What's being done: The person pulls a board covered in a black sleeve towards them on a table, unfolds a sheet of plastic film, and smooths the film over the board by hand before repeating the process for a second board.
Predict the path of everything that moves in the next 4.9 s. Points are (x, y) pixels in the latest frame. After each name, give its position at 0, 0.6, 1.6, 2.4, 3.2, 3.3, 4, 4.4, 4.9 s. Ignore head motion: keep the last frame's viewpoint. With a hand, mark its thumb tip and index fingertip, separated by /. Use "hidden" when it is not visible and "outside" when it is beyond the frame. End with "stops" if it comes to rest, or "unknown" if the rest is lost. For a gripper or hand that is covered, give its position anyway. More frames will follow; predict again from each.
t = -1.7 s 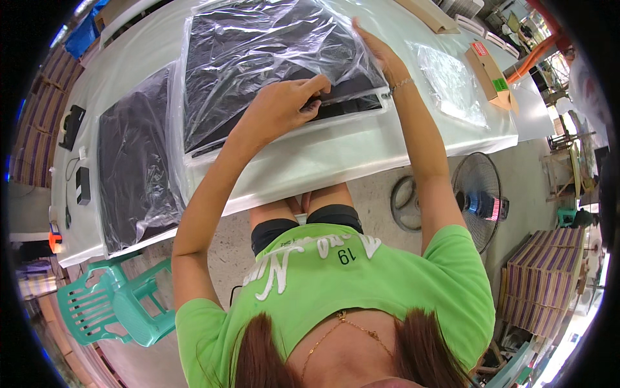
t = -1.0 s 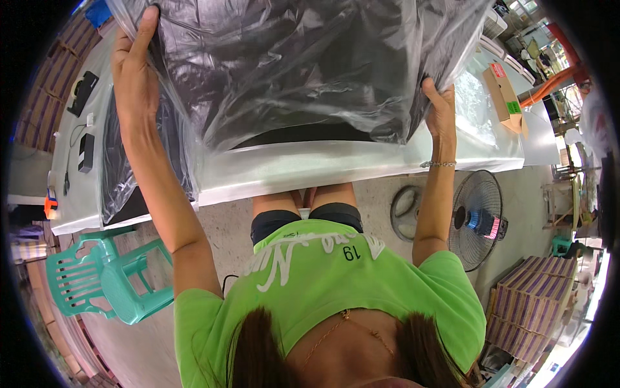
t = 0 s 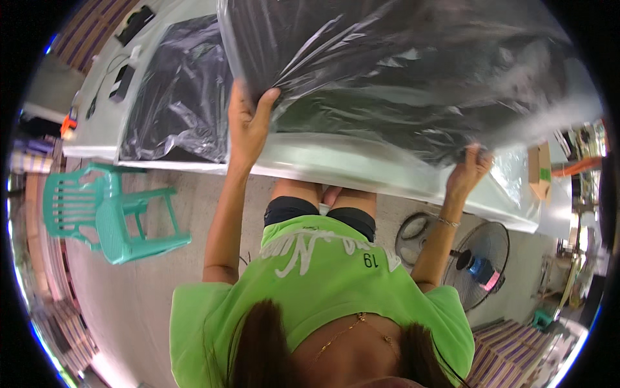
black board in clear plastic sleeve: (387, 68) (289, 53) (196, 92) (187, 87) (187, 77) (185, 79) (206, 78) stops
left hand: (277, 89)/(263, 67) (182, 122)/(160, 113) (132, 128)/(124, 114) (126, 169)/(122, 150) (123, 163)/(122, 141) (114, 160)/(117, 140) (314, 101)/(312, 78) (373, 131)/(381, 113) (444, 139)/(453, 133)
right hand: (469, 145)/(476, 137) (396, 127)/(406, 107) (230, 133)/(251, 108) (218, 169)/(212, 142) (222, 170)/(211, 154) (221, 166)/(211, 153) (463, 144)/(450, 140) (450, 142)/(448, 142) (458, 143)/(452, 144)

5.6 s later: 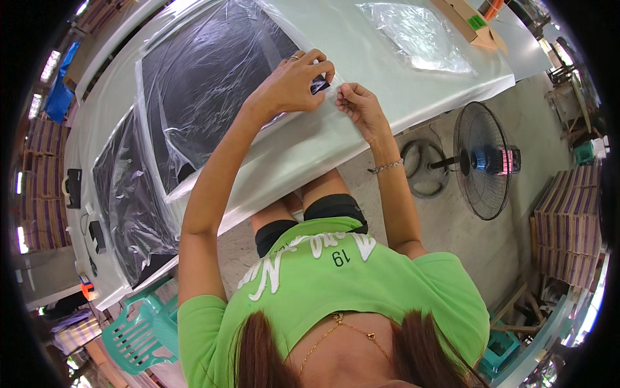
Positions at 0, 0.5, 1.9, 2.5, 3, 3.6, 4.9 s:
black board in clear plastic sleeve: (218, 82) (217, 83) (214, 84) (214, 88) (220, 82) (232, 109) (251, 82)
left hand: (319, 91)/(326, 77) (320, 93)/(326, 80) (319, 92)/(321, 81) (307, 70)/(302, 60) (206, 82)/(200, 68) (82, 147)/(73, 140) (136, 197)/(124, 193)
right hand: (345, 84)/(340, 91) (344, 86)/(339, 92) (347, 90)/(340, 96) (352, 52)/(328, 59) (251, 43)/(256, 44) (328, 51)/(347, 16) (369, 70)/(378, 51)

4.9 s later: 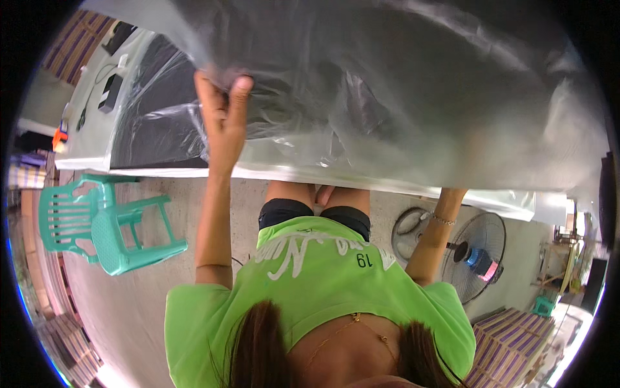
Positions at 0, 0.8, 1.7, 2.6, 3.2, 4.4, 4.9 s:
black board in clear plastic sleeve: (387, 82) (196, 82) (177, 101) (175, 103) (183, 153) (492, 114) (474, 110)
left hand: (247, 79)/(226, 64) (115, 134)/(110, 124) (120, 141)/(113, 133) (118, 159)/(114, 158) (133, 219)/(132, 216) (467, 126)/(448, 107) (453, 120)/(437, 114)
right hand: (465, 146)/(477, 138) (274, 90)/(287, 71) (212, 134)/(229, 100) (217, 125)/(238, 99) (236, 180)/(245, 149) (516, 180)/(517, 167) (510, 151)/(510, 145)

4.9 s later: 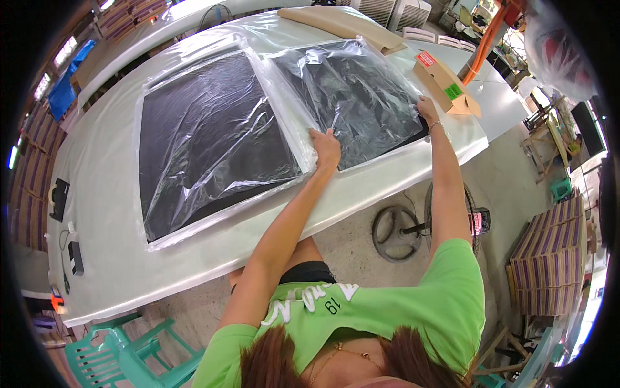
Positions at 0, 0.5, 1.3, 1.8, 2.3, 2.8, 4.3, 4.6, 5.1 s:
black board in clear plastic sleeve: (354, 97) (352, 102) (333, 125) stops
black board in clear plastic sleeve: (211, 141) (211, 141) (211, 141) (209, 151) (205, 149) (202, 153) stops
left hand: (331, 127)/(316, 132) (374, 187)/(357, 149) (189, 227)/(188, 218) (258, 201)/(261, 188) (295, 172)/(294, 156) (282, 168)/(288, 156) (291, 174)/(283, 162) (279, 166)/(275, 159) (244, 200)/(237, 195)
right hand: (417, 101)/(414, 96) (418, 97)/(415, 85) (307, 171)/(309, 154) (314, 170)/(313, 164) (313, 173)/(311, 165) (314, 172)/(309, 166) (310, 160)/(304, 154) (321, 134)/(304, 136) (298, 132)/(306, 125)

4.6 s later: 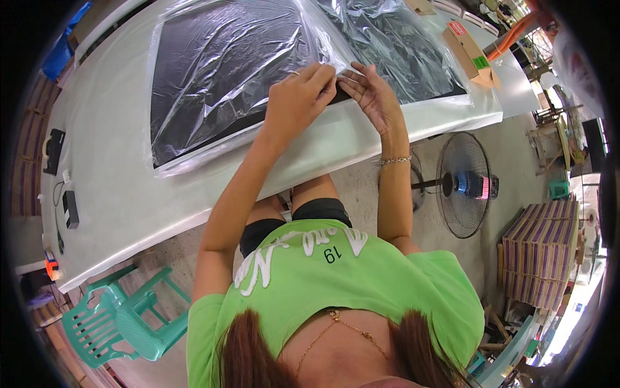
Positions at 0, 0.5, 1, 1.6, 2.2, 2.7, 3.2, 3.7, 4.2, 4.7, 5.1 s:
black board in clear plastic sleeve: (232, 78) (229, 81) (254, 113) (234, 79) (245, 59) (411, 52) (391, 52) (384, 45) (387, 45) stops
left hand: (334, 84)/(331, 77) (317, 97)/(316, 88) (154, 113)/(129, 108) (136, 147)/(119, 131) (182, 167)/(164, 155) (370, 85)/(348, 56) (390, 97)/(367, 70) (386, 118)/(371, 83) (378, 107)/(371, 82) (369, 142)/(373, 114) (322, 115)/(318, 96)
right hand: (374, 65)/(352, 66) (353, 58)/(353, 56) (354, 95)/(359, 69) (370, 84)/(379, 60) (369, 103)/(374, 89) (463, 94)/(468, 89) (455, 74)/(458, 70) (456, 95)/(453, 78) (457, 99)/(453, 80) (383, 86)/(380, 73) (366, 101)/(377, 83)

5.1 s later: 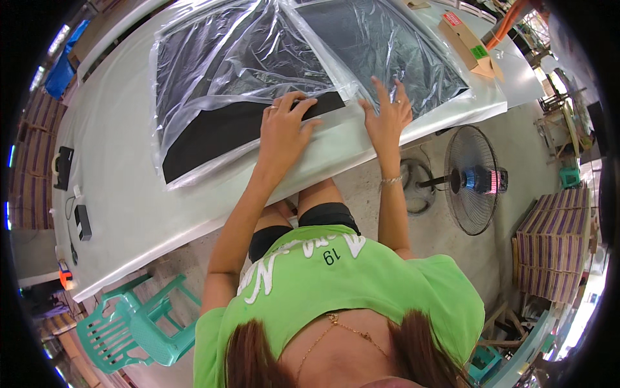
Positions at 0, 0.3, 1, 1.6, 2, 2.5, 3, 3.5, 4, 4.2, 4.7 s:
black board in clear plastic sleeve: (378, 53) (384, 50) (383, 42) (394, 52) stops
black board in clear plastic sleeve: (237, 87) (237, 87) (237, 87) (229, 80) (234, 85) (234, 89) (221, 84) (259, 109) (230, 97) (221, 101) (225, 99)
left hand: (319, 121)/(315, 102) (323, 120)/(317, 101) (336, 113)/(325, 93) (316, 92)/(317, 77) (326, 101)/(326, 87) (331, 99)/(326, 84) (285, 95)/(286, 81) (150, 131)/(115, 118) (56, 166)/(48, 160) (61, 191)/(58, 176) (144, 190)/(136, 177)
right hand: (364, 103)/(374, 85) (360, 93)/(369, 76) (348, 64)/(366, 56) (376, 101)/(371, 93) (352, 109)/(351, 99) (358, 93)/(348, 85) (354, 46)/(310, 59) (328, 68)/(330, 48) (375, 51)/(382, 24) (371, 56)/(377, 30) (348, 106)/(350, 89)

